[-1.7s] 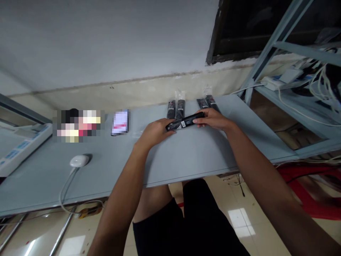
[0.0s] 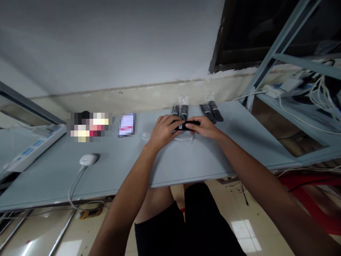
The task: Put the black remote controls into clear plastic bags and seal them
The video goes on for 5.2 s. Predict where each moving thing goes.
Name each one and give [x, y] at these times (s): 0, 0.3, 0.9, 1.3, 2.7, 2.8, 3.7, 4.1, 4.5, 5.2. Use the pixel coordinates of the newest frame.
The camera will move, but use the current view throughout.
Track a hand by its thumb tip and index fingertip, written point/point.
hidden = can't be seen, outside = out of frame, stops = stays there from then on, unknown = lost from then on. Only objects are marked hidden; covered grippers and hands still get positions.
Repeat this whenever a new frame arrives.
black remote control: [184, 126] [183, 125] [172, 121] [174, 122] [175, 122] [174, 122] [187, 128] [200, 110] [199, 116] [190, 112]
clear plastic bag: [169, 138] [169, 138] [169, 138] [169, 138] [169, 138] [169, 138] [169, 138] [172, 138] [163, 138] [157, 137]
left hand: [182, 131]/[185, 122] [179, 130]/[182, 121] [168, 125]/[169, 116] [169, 126]/[171, 118] [169, 127]/[171, 118] [169, 126]/[172, 118] [185, 133]/[188, 125] [188, 147]/[191, 128] [182, 136]/[182, 127] [181, 126]/[177, 119]
right hand: [185, 125]/[184, 125] [186, 126]/[186, 122] [193, 120]/[192, 118] [192, 124]/[191, 113] [193, 118]/[193, 114] [195, 113]/[194, 115] [188, 125]/[195, 127] [197, 114]/[198, 112] [194, 117]/[197, 104] [182, 120]/[203, 97]

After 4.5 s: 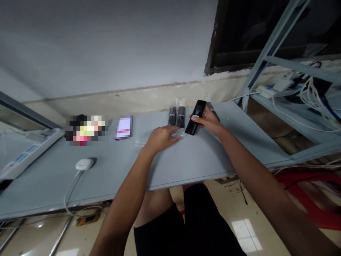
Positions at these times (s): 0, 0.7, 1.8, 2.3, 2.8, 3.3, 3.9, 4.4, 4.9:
black remote control: [196, 117] [187, 114] [180, 133] [168, 161] [170, 159] [172, 154] [181, 148] [182, 145] [194, 118]
clear plastic bag: [161, 140] [155, 140] [173, 160] [170, 157] [171, 155] [173, 149] [181, 146] [182, 143] [194, 118]
left hand: [179, 138]/[180, 129] [178, 128]/[174, 121] [177, 131]/[176, 133] [176, 128]/[176, 130] [173, 127]/[173, 128] [178, 126]/[174, 123] [174, 127]/[176, 129] [177, 128]/[176, 126] [173, 130]/[177, 130]
right hand: [190, 118]/[194, 106] [179, 122]/[199, 99] [182, 126]/[183, 115] [177, 135]/[178, 139] [179, 126]/[179, 130] [177, 132]/[176, 133] [182, 127]/[179, 130] [179, 133]/[180, 128] [192, 111]/[191, 112]

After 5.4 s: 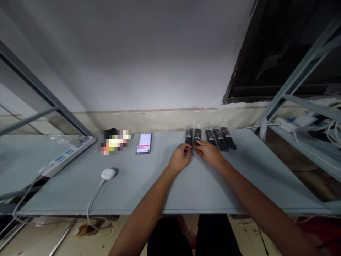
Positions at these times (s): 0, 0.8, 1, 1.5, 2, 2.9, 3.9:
black remote control: [197, 137] [186, 138] [186, 137] [188, 144] [195, 151] [207, 145] [197, 140]
clear plastic bag: [197, 134] [186, 138] [187, 137] [188, 145] [185, 147] [173, 153] [186, 164]
left hand: [189, 151]/[192, 148] [182, 142]/[179, 136] [175, 134]/[172, 129] [172, 132]/[175, 134] [168, 129]/[167, 130] [187, 156]/[192, 147] [198, 155]/[201, 149]
right hand: [196, 149]/[192, 147] [200, 140]/[199, 140] [205, 138]/[203, 137] [201, 147]/[199, 148] [203, 158]/[197, 155] [211, 145]/[214, 147] [200, 146]/[203, 144]

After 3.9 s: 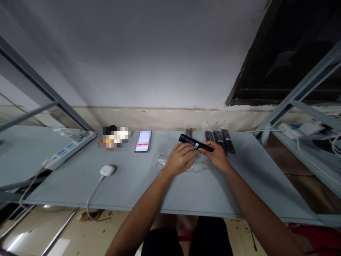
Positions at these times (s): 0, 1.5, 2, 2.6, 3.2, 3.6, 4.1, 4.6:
black remote control: [196, 144] [189, 147] stops
left hand: [196, 159]/[199, 153] [178, 150]/[182, 143] stops

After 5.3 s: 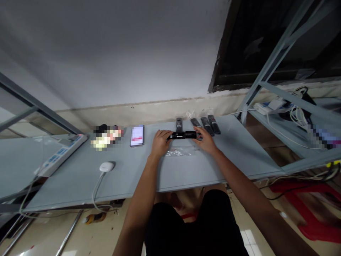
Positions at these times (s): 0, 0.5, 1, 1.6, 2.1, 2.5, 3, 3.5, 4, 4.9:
black remote control: [179, 136] [179, 135] [183, 138] [187, 139] [190, 128] [201, 128] [196, 132] [194, 131] [193, 133] [189, 137]
clear plastic bag: [177, 151] [177, 151] [177, 151] [177, 151] [177, 151] [175, 148] [167, 149] [166, 150] [167, 149] [183, 163]
left hand: [171, 139]/[174, 132] [171, 139]/[174, 132] [178, 141]/[182, 134] [184, 142]/[189, 137] [190, 151]/[190, 139] [185, 154]/[188, 142] [181, 150]/[183, 139] [183, 147]/[183, 136] [185, 145]/[185, 135] [187, 138]/[187, 140]
right hand: [192, 138]/[192, 127] [192, 138]/[192, 129] [192, 136]/[191, 133] [192, 137]/[196, 138] [197, 132]/[195, 125] [197, 132]/[200, 123] [192, 137]/[206, 119] [191, 136]/[200, 120] [193, 134]/[198, 121] [190, 138]/[196, 122]

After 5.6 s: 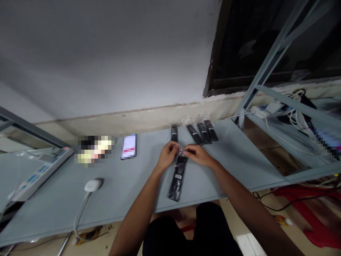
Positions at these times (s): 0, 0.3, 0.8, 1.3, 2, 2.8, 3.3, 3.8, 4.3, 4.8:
black remote control: [178, 178] [178, 176] [179, 175] [181, 169] [183, 169] [182, 165] [186, 138] stops
clear plastic bag: [178, 174] [179, 173] [179, 170] [182, 165] [183, 165] [182, 162] [185, 136] stops
black remote control in clear bag: [174, 133] [174, 133] [174, 133] [174, 133] [174, 133] [174, 133] [175, 127] [172, 136] [162, 149] [188, 155]
left hand: [180, 145]/[179, 148] [182, 146]/[180, 146] [181, 143]/[178, 140] [182, 147]/[181, 150] [180, 148]/[181, 145] [184, 153]/[179, 146] [182, 131]/[180, 124] [172, 143]/[167, 137] [161, 152]/[152, 139] [173, 148]/[175, 141]
right hand: [183, 153]/[182, 155] [184, 151]/[189, 150] [185, 150]/[183, 152] [186, 147]/[183, 149] [185, 150]/[181, 147] [189, 145]/[184, 144] [191, 142]/[189, 143] [187, 147]/[186, 149] [188, 150]/[187, 148] [202, 155]/[197, 155]

